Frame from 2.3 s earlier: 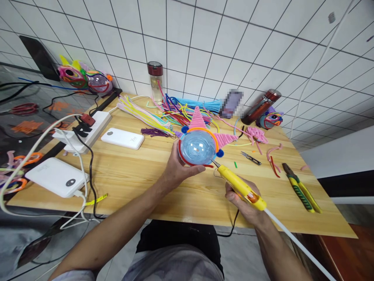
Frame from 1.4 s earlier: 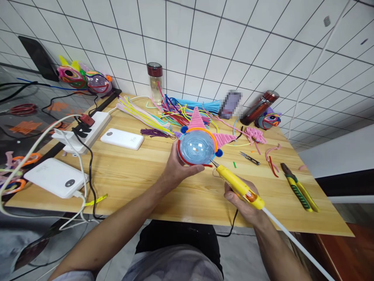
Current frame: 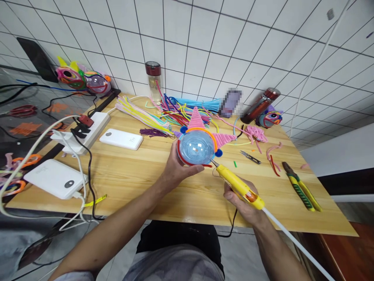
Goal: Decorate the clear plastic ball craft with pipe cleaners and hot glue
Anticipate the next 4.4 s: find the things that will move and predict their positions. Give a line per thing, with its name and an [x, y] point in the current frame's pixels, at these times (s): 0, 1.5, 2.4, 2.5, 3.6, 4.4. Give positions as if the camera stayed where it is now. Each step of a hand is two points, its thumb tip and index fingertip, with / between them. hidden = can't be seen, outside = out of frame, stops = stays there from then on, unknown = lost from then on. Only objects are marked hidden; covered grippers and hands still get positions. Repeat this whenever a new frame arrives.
yellow hot glue gun: [238, 185] [259, 179] [231, 161] [229, 164] stops
right hand: [222, 188]/[230, 196] [239, 185]/[241, 180] [224, 165]/[229, 158] [216, 165]/[221, 162] [212, 164]/[211, 167] [210, 163]/[211, 169]

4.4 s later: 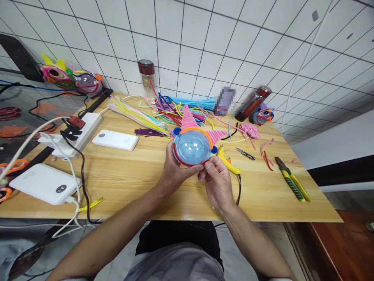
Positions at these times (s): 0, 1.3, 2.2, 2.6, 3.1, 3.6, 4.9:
right hand: [207, 160]/[208, 166] [204, 161]/[205, 153] [204, 157]/[206, 156] [201, 160]/[205, 157] [203, 159]/[206, 156] [201, 161]/[205, 157] [203, 163]/[210, 155]

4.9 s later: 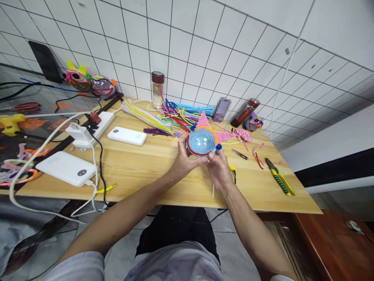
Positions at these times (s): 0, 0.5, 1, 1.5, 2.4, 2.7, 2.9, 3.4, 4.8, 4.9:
clear plastic ball craft with pink ears: [202, 140] [202, 141] [201, 140] [209, 131] [208, 132] stops
left hand: [209, 159]/[191, 136] [208, 159]/[190, 137] [208, 158]/[189, 135] [194, 134]/[191, 132] stops
right hand: [208, 152]/[212, 148] [206, 155]/[212, 149] [206, 154]/[212, 150] [219, 139]/[215, 133] [216, 139]/[213, 132] [218, 140]/[213, 135] [217, 140]/[215, 137] [217, 140]/[213, 135] stops

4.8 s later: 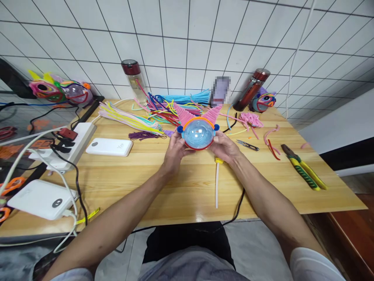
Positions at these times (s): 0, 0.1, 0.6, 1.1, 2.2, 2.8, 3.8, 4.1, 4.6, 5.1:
left hand: [184, 137]/[183, 130] [185, 137]/[184, 132] [197, 146]/[186, 133] [196, 145]/[188, 132] [201, 150]/[184, 126] [200, 149]/[181, 129] [200, 149]/[182, 128] [199, 148]/[184, 128] [181, 133]/[182, 127] [181, 133]/[183, 128]
right hand: [211, 139]/[207, 131] [211, 139]/[206, 131] [208, 139]/[205, 135] [209, 139]/[206, 133] [206, 140]/[203, 134] [202, 142]/[199, 132] [202, 141]/[200, 132] [203, 140]/[201, 133] [205, 139]/[204, 135] [206, 139]/[205, 136]

